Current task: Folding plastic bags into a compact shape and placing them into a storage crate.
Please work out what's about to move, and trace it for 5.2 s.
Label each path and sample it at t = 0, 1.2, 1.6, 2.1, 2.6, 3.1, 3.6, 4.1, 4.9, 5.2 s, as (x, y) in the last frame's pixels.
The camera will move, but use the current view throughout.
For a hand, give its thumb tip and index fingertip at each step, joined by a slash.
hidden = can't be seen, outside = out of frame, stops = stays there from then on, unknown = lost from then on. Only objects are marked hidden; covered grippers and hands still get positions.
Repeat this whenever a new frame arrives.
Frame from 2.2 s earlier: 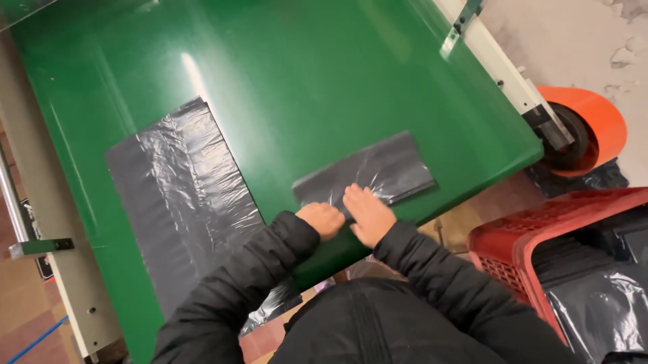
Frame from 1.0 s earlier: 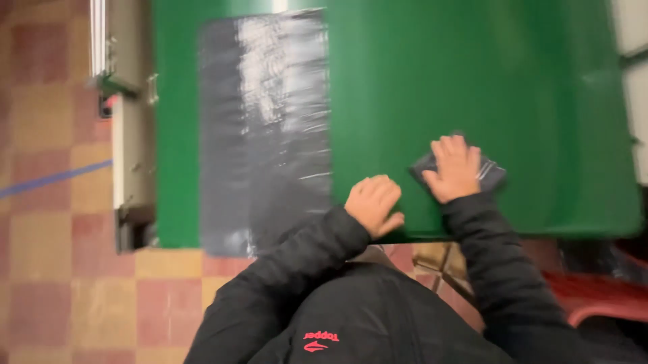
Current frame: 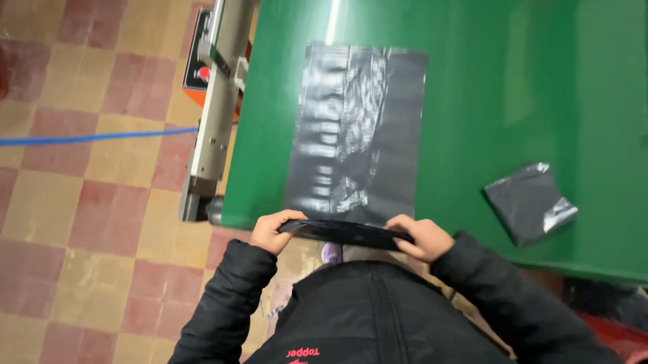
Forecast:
dark gray plastic bag: (530, 204) (530, 204) (530, 204) (530, 204) (530, 204) (530, 204) (556, 139) (547, 163) outside outside
dark gray plastic bag: (356, 147) (365, 118) (383, 141) (389, 180) (406, 184) (518, 163) (537, 142) (533, 163) outside outside
left hand: (297, 223)/(303, 212) (337, 109)/(346, 112) (308, 126)/(322, 125) (345, 211)/(344, 208) (380, 171)/(370, 169) (475, 150)/(468, 144) (509, 128)/(497, 125) (513, 148)/(506, 136) (642, 265)/outside (615, 267)/(633, 265)
right hand: (397, 238)/(391, 225) (389, 95)/(390, 88) (408, 173)/(406, 165) (368, 222)/(363, 193) (410, 196)/(402, 195) (512, 171)/(535, 165) (543, 149)/(572, 140) (532, 167)/(581, 153) outside outside

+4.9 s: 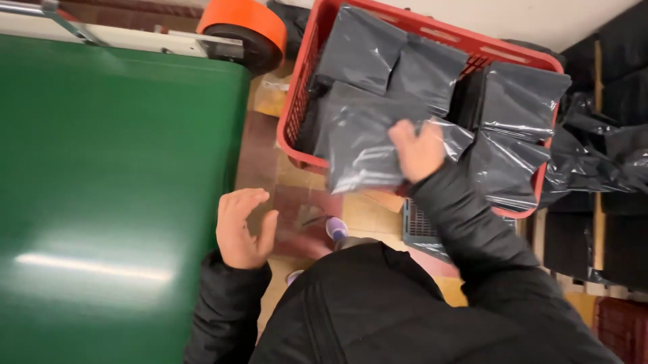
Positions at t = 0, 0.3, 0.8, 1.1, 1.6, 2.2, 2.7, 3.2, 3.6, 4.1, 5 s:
dark gray plastic bag: (373, 144) (482, 98) (499, 118) (499, 118) hidden hidden hidden hidden hidden hidden hidden
dark gray plastic bag: (373, 142) (482, 95) (514, 121) (514, 121) (514, 121) (514, 121) hidden hidden hidden hidden hidden
dark gray plastic bag: hidden hidden hidden hidden outside outside outside outside outside outside (169, 316)
left hand: (276, 211)/(267, 196) (286, 210)/(284, 203) (393, 212)/(407, 186) (391, 205)/(395, 190) (244, 303)/(222, 295) outside outside outside outside outside (141, 348)/(146, 353)
right hand: (394, 132)/(398, 131) (498, 89)/(497, 80) (429, 159)/(435, 133) (393, 179)/(379, 157) (398, 146)/(408, 137) outside outside outside outside outside (188, 307)/(184, 305)

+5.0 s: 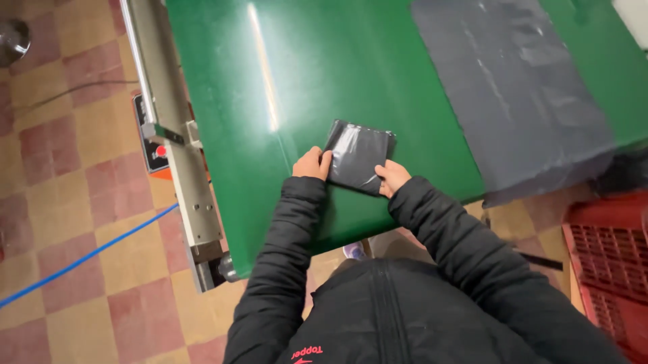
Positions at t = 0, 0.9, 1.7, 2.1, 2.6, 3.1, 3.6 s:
dark gray plastic bag: (358, 157) (319, 161) stops
dark gray plastic bag: (516, 91) (498, 76) (446, 75) (452, 70) (461, 66) (477, 66) (495, 79)
left hand: (332, 153)/(322, 159) (528, 174)/(539, 165) (383, 35)/(375, 38) (435, 45)/(424, 33) (376, 49)/(409, 52) (438, 111)/(437, 107) (475, 55)/(457, 68)
right hand: (377, 167)/(369, 162) (555, 191)/(562, 166) outside (484, 4)/outside (524, 58)/(517, 49) (489, 95)/(483, 75) (516, 89)/(509, 79)

